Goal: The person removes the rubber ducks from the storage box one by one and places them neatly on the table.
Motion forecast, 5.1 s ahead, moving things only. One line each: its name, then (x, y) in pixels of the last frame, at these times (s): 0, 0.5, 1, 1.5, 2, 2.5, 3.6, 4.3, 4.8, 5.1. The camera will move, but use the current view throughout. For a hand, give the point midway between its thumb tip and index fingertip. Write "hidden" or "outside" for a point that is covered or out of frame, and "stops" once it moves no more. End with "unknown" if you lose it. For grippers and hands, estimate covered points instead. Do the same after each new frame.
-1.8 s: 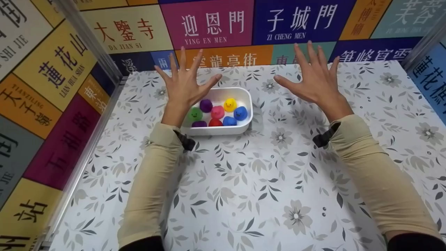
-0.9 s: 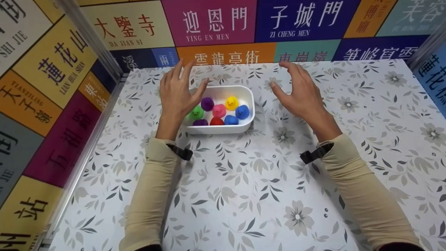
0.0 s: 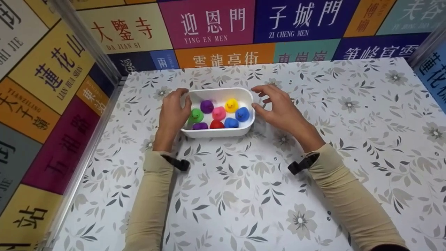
blue rubber duck: (242, 114) (242, 114) (241, 114) (240, 114) (239, 108) (244, 105) (267, 94) (266, 108) stops
right hand: (256, 95) (245, 109) (242, 110) (241, 110) (241, 105) (250, 101) (271, 88) (269, 101) stops

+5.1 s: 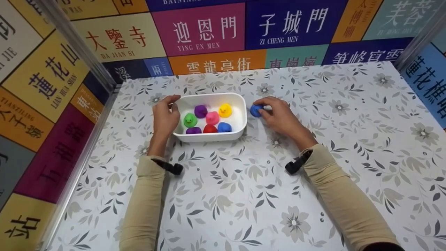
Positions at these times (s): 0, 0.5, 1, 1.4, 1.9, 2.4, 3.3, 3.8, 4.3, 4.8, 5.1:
blue rubber duck: (224, 128) (224, 128) (224, 128) (224, 128) (224, 128) (224, 128) (226, 128) (221, 123) (223, 119) (232, 115) (243, 110)
right hand: (261, 105) (259, 102) (251, 101) (240, 106) (227, 116) (221, 125) (223, 128) (222, 121) (225, 118) (236, 115) (247, 110)

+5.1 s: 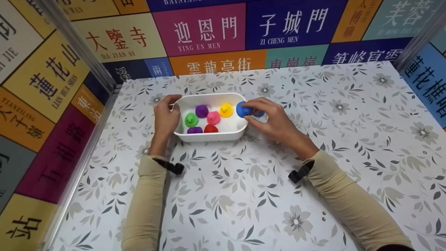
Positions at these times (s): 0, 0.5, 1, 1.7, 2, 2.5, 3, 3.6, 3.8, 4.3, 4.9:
blue rubber duck: (244, 109) (262, 95) (271, 99) (273, 109) stops
right hand: (249, 109) (267, 94) (276, 96) (276, 105) (276, 106) (276, 105) (275, 104) (271, 95) (266, 97) (253, 101) (230, 105)

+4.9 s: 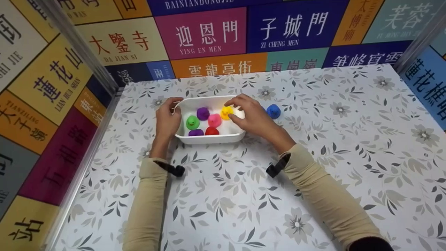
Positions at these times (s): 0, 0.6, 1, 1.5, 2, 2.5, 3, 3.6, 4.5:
yellow rubber duck: (226, 113) (225, 113) (224, 115) (225, 113) (228, 105) (244, 98) (273, 94) (287, 101) (288, 112)
right hand: (231, 108) (225, 110) (225, 113) (228, 110) (231, 103) (249, 96) (278, 91) (291, 98) (292, 109)

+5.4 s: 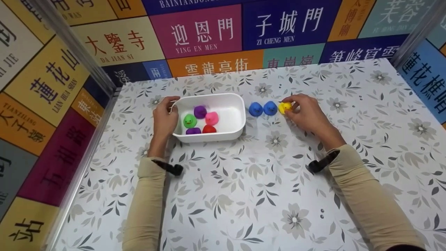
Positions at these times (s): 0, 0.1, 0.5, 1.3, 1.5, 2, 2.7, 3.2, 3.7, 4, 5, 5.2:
right hand: (289, 105) (289, 105) (288, 105) (282, 95) (277, 95) (258, 100) (232, 107) (223, 110) (216, 114) (212, 114) (217, 117) (218, 116)

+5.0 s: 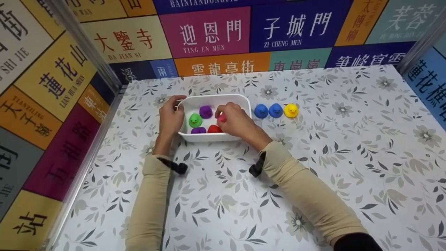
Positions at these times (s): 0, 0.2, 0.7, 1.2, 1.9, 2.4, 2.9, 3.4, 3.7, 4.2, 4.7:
pink rubber duck: (222, 120) (222, 120) (222, 116) (231, 113) (251, 107) (266, 106) (283, 103) (298, 97) (306, 100) (306, 110) (305, 111)
right hand: (223, 118) (223, 117) (222, 115) (234, 111) (255, 106) (270, 106) (286, 100) (302, 94) (311, 96) (310, 105) (309, 108)

